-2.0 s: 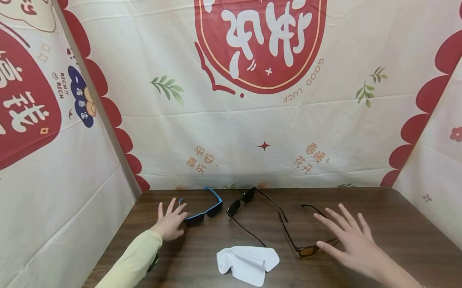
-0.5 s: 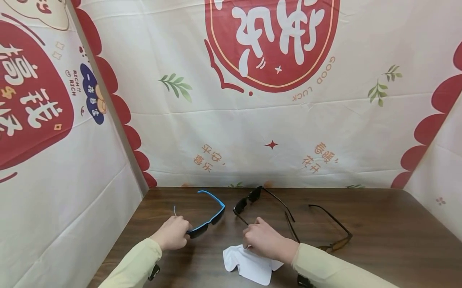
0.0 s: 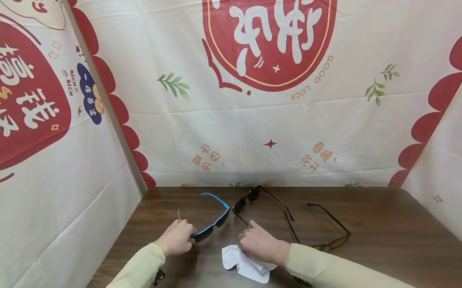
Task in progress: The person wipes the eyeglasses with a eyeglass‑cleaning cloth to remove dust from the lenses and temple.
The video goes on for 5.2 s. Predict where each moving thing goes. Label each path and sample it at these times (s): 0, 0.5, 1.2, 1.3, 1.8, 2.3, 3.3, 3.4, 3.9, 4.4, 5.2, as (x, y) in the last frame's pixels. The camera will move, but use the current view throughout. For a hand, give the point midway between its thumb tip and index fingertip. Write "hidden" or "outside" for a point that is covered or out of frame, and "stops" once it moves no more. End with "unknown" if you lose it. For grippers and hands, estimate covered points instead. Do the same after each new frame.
blue-framed sunglasses: (214, 224) (214, 226) (215, 225) (216, 224) (224, 213) (240, 211) (251, 201) (252, 200) (258, 202) (262, 205) (261, 199)
white cleaning cloth: (247, 263) (247, 264) (247, 254) (244, 246) (255, 236) (249, 230) (260, 218) (260, 219) (264, 230) (271, 224) (269, 229)
left hand: (199, 242) (200, 245) (202, 243) (204, 242) (216, 237) (238, 234) (256, 222) (257, 222) (260, 223) (261, 230) (263, 224)
right hand: (253, 251) (250, 250) (256, 238) (256, 234) (262, 222) (256, 210) (261, 206) (261, 208) (263, 217) (272, 209) (273, 217)

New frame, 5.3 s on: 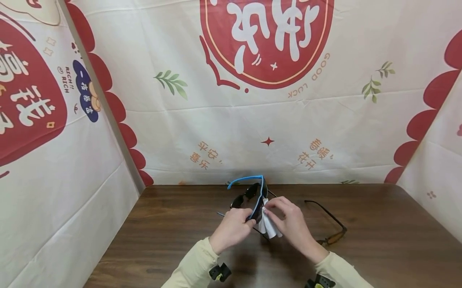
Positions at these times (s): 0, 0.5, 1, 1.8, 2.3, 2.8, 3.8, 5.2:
blue-framed sunglasses: (259, 198) (261, 200) (263, 199) (261, 199) (263, 204) (262, 203) (264, 207) (266, 207)
white cleaning cloth: (268, 222) (266, 221) (268, 229) (263, 235) (270, 223) (261, 234) (270, 226) (269, 235)
right hand: (272, 209) (269, 207) (271, 215) (266, 221) (274, 208) (263, 219) (273, 212) (271, 220)

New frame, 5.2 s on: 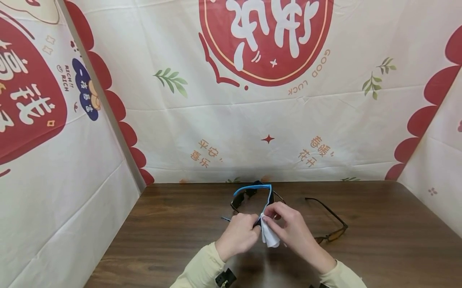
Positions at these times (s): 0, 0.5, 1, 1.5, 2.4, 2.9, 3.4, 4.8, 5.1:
blue-framed sunglasses: (266, 205) (269, 205) (274, 212) (279, 217) (281, 219) (279, 217) (280, 221) (276, 223) (276, 224)
white cleaning cloth: (269, 232) (276, 237) (285, 226) (295, 220) (297, 224) (291, 233) (296, 227) (291, 234) (289, 239)
left hand: (264, 228) (266, 229) (269, 235) (272, 241) (270, 244) (272, 241) (269, 244) (265, 244) (264, 243)
right hand: (272, 218) (279, 222) (293, 209) (298, 202) (302, 206) (292, 216) (300, 209) (293, 217) (291, 220)

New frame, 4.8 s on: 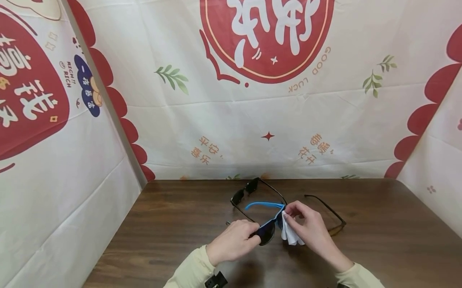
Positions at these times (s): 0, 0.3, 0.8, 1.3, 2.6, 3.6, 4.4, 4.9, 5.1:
blue-framed sunglasses: (275, 219) (275, 220) (274, 219) (272, 216) (265, 203) (257, 193) (264, 207) (269, 213) (271, 213)
white cleaning cloth: (289, 230) (288, 235) (289, 227) (286, 236) (284, 244) (269, 242) (260, 227) (262, 230) (261, 240)
left hand: (264, 240) (263, 239) (263, 240) (262, 237) (255, 218) (245, 208) (257, 225) (265, 234) (266, 230)
right hand: (292, 214) (290, 217) (293, 210) (289, 218) (286, 229) (273, 228) (266, 215) (265, 213) (260, 220)

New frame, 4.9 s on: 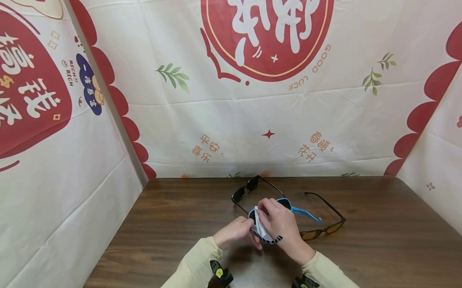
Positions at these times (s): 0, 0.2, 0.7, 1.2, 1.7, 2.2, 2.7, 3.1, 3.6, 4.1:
white cleaning cloth: (263, 226) (261, 237) (264, 232) (268, 241) (265, 232) (267, 238) (269, 242) (266, 234) (268, 243) (266, 243)
left hand: (265, 231) (267, 227) (268, 234) (269, 229) (264, 237) stops
right hand: (265, 211) (261, 217) (267, 215) (264, 223) (269, 214) (270, 218) (268, 227) (270, 219) (267, 226) (265, 222)

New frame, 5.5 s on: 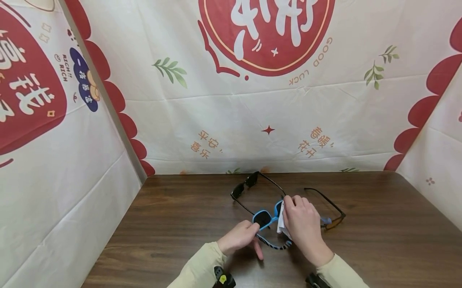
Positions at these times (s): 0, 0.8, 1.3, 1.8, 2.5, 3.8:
white cleaning cloth: (283, 222) (289, 232) (283, 227) (287, 227) (283, 227) (286, 232)
right hand: (292, 204) (295, 212) (286, 209) (291, 211) (286, 210) (290, 216)

